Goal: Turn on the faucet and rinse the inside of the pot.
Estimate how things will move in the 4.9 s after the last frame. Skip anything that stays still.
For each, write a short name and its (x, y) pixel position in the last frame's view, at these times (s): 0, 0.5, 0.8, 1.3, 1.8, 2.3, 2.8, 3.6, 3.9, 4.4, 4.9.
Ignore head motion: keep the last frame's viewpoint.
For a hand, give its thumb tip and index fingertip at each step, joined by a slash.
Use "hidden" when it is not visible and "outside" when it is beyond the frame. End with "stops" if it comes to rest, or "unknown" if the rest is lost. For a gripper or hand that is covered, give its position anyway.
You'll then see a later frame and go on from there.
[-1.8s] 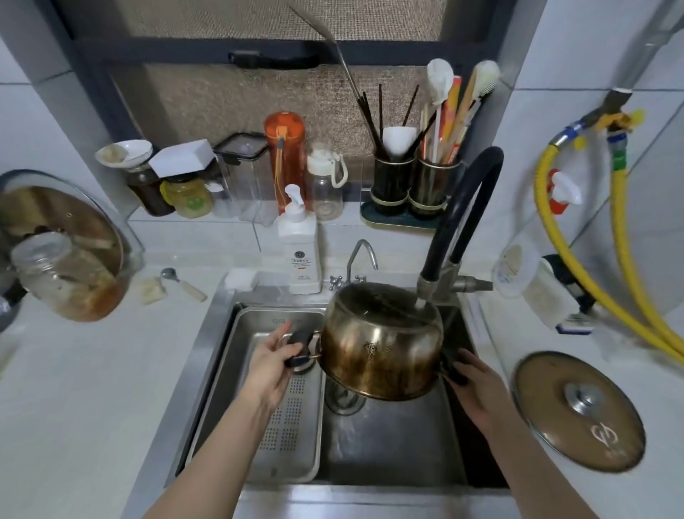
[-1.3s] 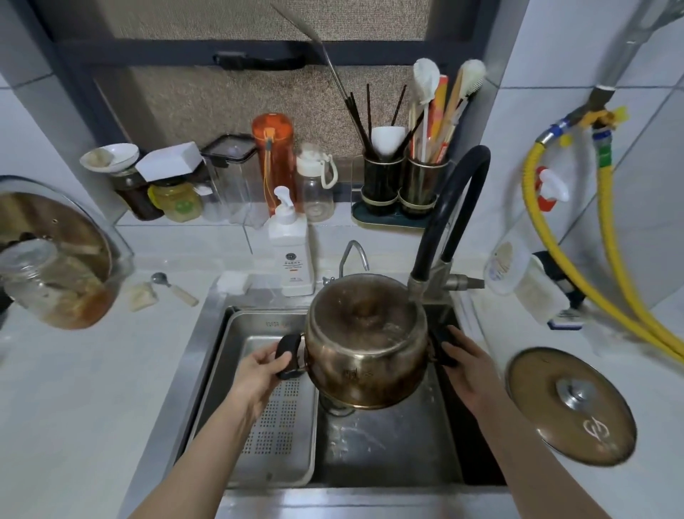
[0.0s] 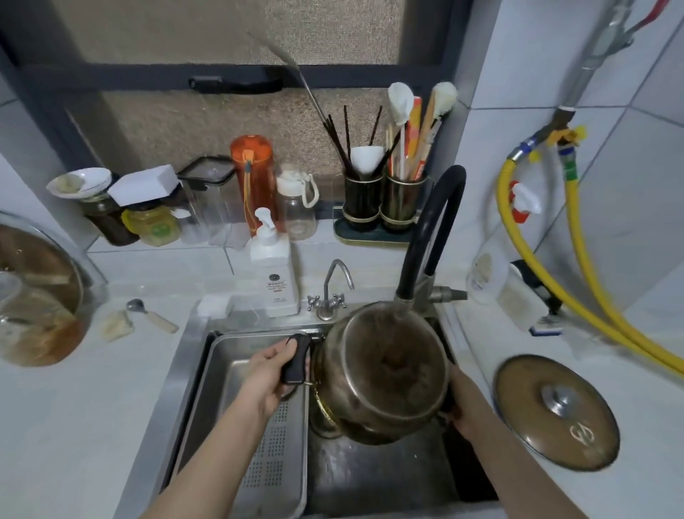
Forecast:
steel pot with black handles: (381, 371) (384, 400) (404, 387) (388, 382) (406, 376) (403, 380) (371, 389) (349, 399) (351, 398) (359, 409) (392, 442)
left hand: (297, 344)/(303, 343) (385, 335)/(379, 325) (424, 337)/(416, 320) (409, 332)/(408, 329) (415, 338)/(408, 332) (403, 333)/(399, 326) (339, 322)/(336, 326) (303, 315)/(305, 316) (277, 326)/(286, 338) (294, 334)/(301, 344) (389, 428)/(387, 408)
right hand: (435, 359)/(419, 359) (397, 360)/(388, 345) (420, 349)/(414, 336) (412, 331)/(407, 325) (443, 308)/(445, 298) (438, 308)/(440, 293) (394, 366)/(407, 335) (368, 388)/(407, 346) (357, 374)/(404, 329) (375, 378)/(415, 346) (446, 408)/(442, 395)

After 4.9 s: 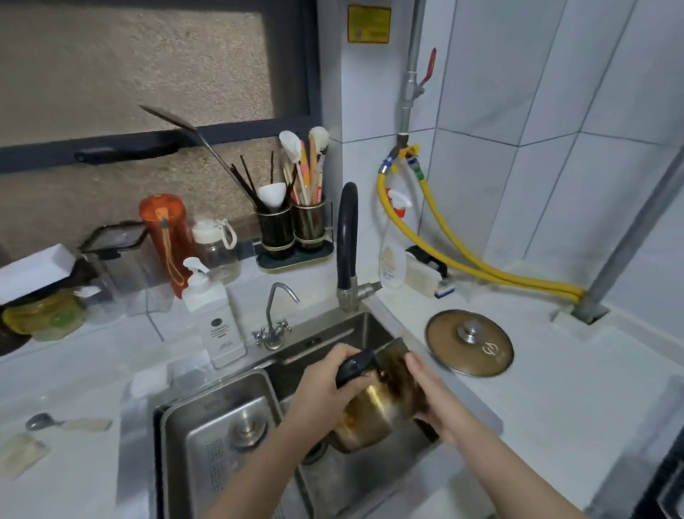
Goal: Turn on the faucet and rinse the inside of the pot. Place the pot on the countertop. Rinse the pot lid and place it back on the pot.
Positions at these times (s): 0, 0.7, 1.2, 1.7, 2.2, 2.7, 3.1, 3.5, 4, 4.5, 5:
steel pot with black handles: (376, 398) (473, 372) (572, 367) (592, 377) (587, 369) (570, 357) stops
brown glass pot lid with metal knob: (469, 342) (469, 342) (469, 342) (469, 342) (469, 342) (469, 342) (466, 339) (414, 341) (359, 355) (359, 332) (360, 340)
left hand: (373, 376)/(366, 361) (451, 341)/(432, 323) (547, 392)/(530, 352) (569, 394)/(553, 358) (539, 374)/(544, 356) (467, 354)/(463, 350) (428, 360)/(426, 356) (387, 350)/(391, 344) (351, 348)/(345, 338) (349, 321)/(340, 307) (348, 323)/(340, 313)
right hand: (403, 351)/(396, 352) (508, 376)/(503, 350) (618, 403)/(624, 371) (629, 413)/(642, 388) (620, 402)/(623, 382) (493, 329)/(486, 316) (463, 326)/(463, 318) (410, 325)/(412, 321) (376, 320)/(375, 312) (379, 284)/(379, 292) (382, 284)/(380, 291)

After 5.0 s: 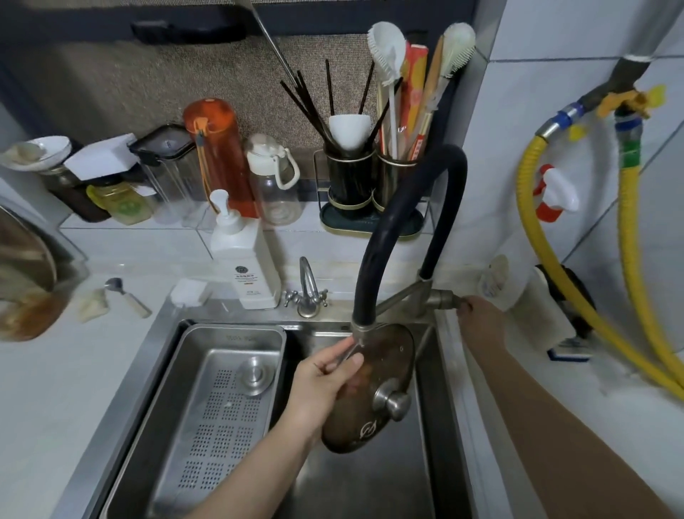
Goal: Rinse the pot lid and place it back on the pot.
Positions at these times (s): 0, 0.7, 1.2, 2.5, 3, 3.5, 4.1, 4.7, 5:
brown glass pot lid with metal knob: (369, 388) (346, 405) (326, 382) (346, 400) (351, 407) (316, 422) (356, 423) (336, 394) (346, 401)
left hand: (362, 359)/(360, 337) (318, 362)/(323, 346) (290, 376)/(286, 338) (299, 387)/(291, 343) (293, 372)/(297, 351) (256, 393)/(260, 396) (331, 393)/(338, 380) (332, 424)/(331, 404) (317, 392)/(313, 366)
right hand: (465, 308)/(459, 314) (356, 403)/(363, 376) (339, 363)/(345, 343) (399, 402)/(397, 360) (414, 423)/(408, 391) (379, 407)/(371, 388) (395, 392)/(395, 373) (347, 373)/(345, 366) (359, 365)/(356, 347)

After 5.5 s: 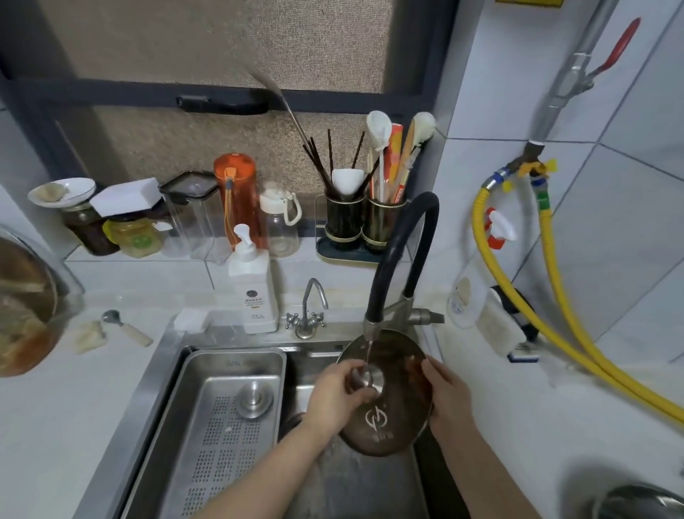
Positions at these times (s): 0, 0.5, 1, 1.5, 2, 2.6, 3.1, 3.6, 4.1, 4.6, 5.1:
brown glass pot lid with metal knob: (384, 392) (374, 380) (354, 380) (357, 387) (356, 410) (366, 445) (437, 435) outside outside outside outside
left hand: (376, 391)/(366, 360) (387, 360)/(375, 345) (367, 359)/(354, 339) (367, 367)/(355, 350) (354, 428)/(338, 408) (360, 434)/(350, 403) (459, 427)/(457, 387) outside outside outside outside
right hand: (419, 361)/(411, 359) (433, 339)/(440, 325) (423, 327)/(424, 321) (395, 344)/(391, 344) (386, 373)/(372, 364) (419, 417)/(417, 410) (525, 473)/(517, 449) outside outside outside outside

